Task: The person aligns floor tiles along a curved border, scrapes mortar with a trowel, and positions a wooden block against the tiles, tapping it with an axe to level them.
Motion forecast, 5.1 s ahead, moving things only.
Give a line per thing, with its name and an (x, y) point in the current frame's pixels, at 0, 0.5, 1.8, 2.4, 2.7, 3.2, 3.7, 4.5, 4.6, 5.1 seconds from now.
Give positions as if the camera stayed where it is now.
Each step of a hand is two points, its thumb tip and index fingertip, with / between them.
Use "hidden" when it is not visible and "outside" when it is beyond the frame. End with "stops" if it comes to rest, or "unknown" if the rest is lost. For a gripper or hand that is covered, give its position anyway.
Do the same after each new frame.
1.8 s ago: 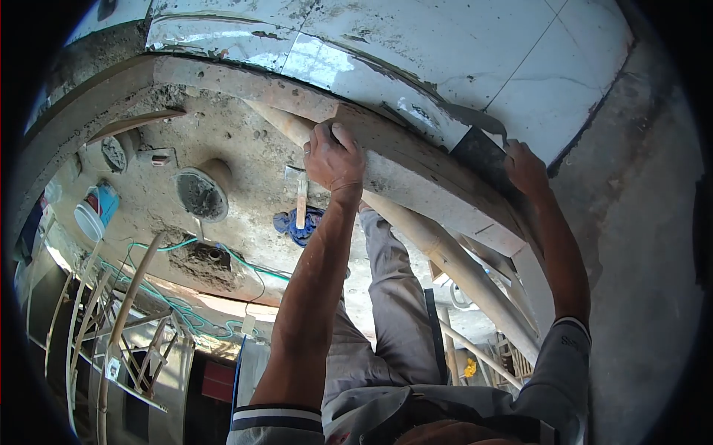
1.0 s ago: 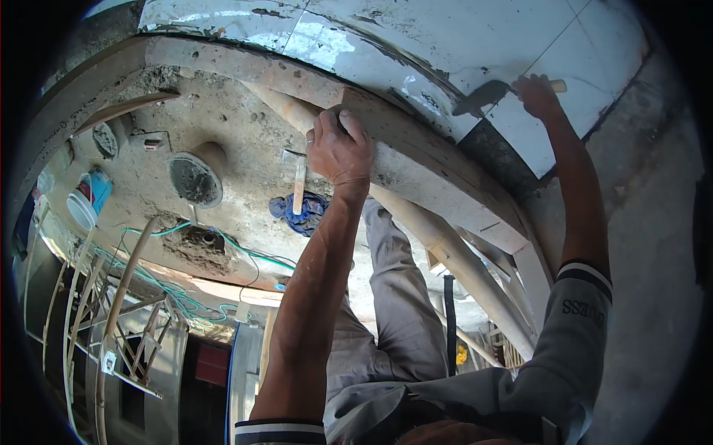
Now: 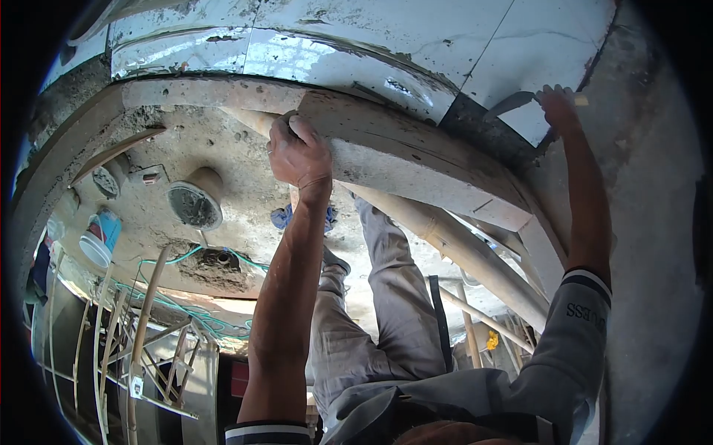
pointed trowel with wooden handle: (530, 97) (540, 111) (522, 65) stops
left hand: (293, 118)/(296, 115) (292, 117)/(296, 116) (291, 118)/(293, 114) (272, 72)/(256, 48) (268, 75)/(254, 48) (269, 75)/(257, 46) (283, 73)/(276, 34) (285, 72)/(265, 34) (282, 71)/(264, 36) (276, 58)/(265, 36)
right hand: (544, 104)/(538, 95) (548, 128)/(550, 122) (417, 131)/(419, 130) (417, 134)/(420, 129) (414, 136)/(416, 130) (419, 137)/(419, 133) (424, 115)/(432, 98) (394, 98)/(402, 87) stops

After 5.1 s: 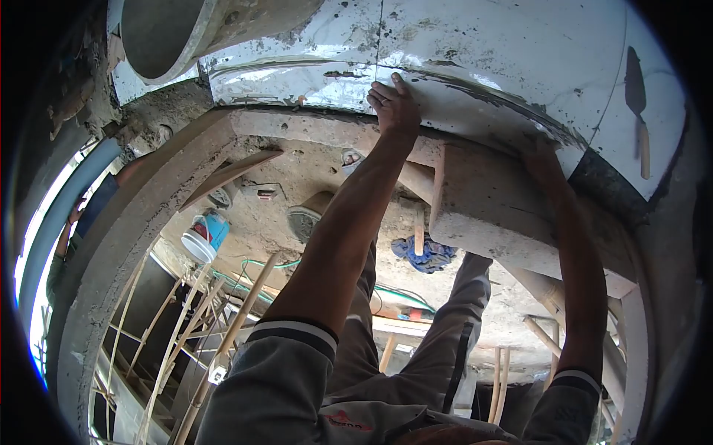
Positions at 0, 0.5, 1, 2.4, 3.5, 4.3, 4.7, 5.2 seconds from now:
small axe with wooden handle: (419, 226) (419, 226) (419, 226) (419, 226) (387, 324) (418, 146) (422, 138) (416, 143)
left hand: (407, 101)/(391, 75) (413, 109)/(394, 86) (416, 113)/(411, 100) (415, 110)/(398, 78) (411, 116)/(397, 78) (396, 104)/(390, 80) stops
right hand: (527, 148)/(535, 135) (526, 148)/(537, 137) (519, 146)/(530, 139) (454, 311)/(439, 297) (413, 370)/(412, 353) (420, 190)/(424, 150) (422, 178)/(432, 141) (416, 176)/(422, 140)

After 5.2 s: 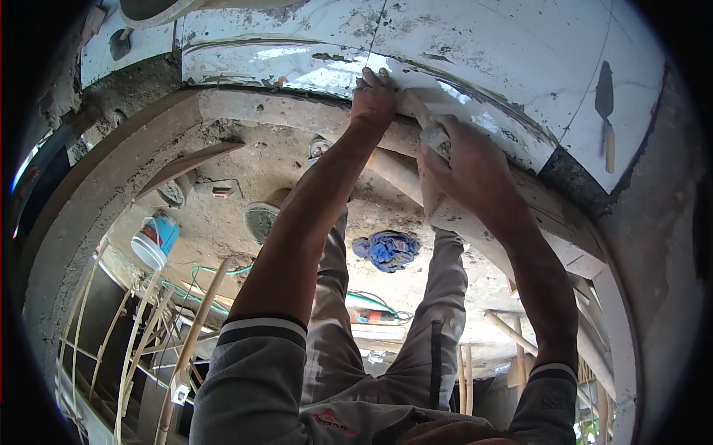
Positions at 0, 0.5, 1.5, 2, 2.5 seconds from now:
small axe with wooden handle: (426, 122) (486, 125) (588, 42) stops
left hand: (383, 95)/(378, 71) (381, 92)/(378, 67) (388, 95)/(375, 71) outside outside
right hand: (429, 153)/(437, 117) (488, 188)/(508, 140) (521, 30)/(540, 17) (514, 14)/(544, 9) (514, 14)/(543, 10)

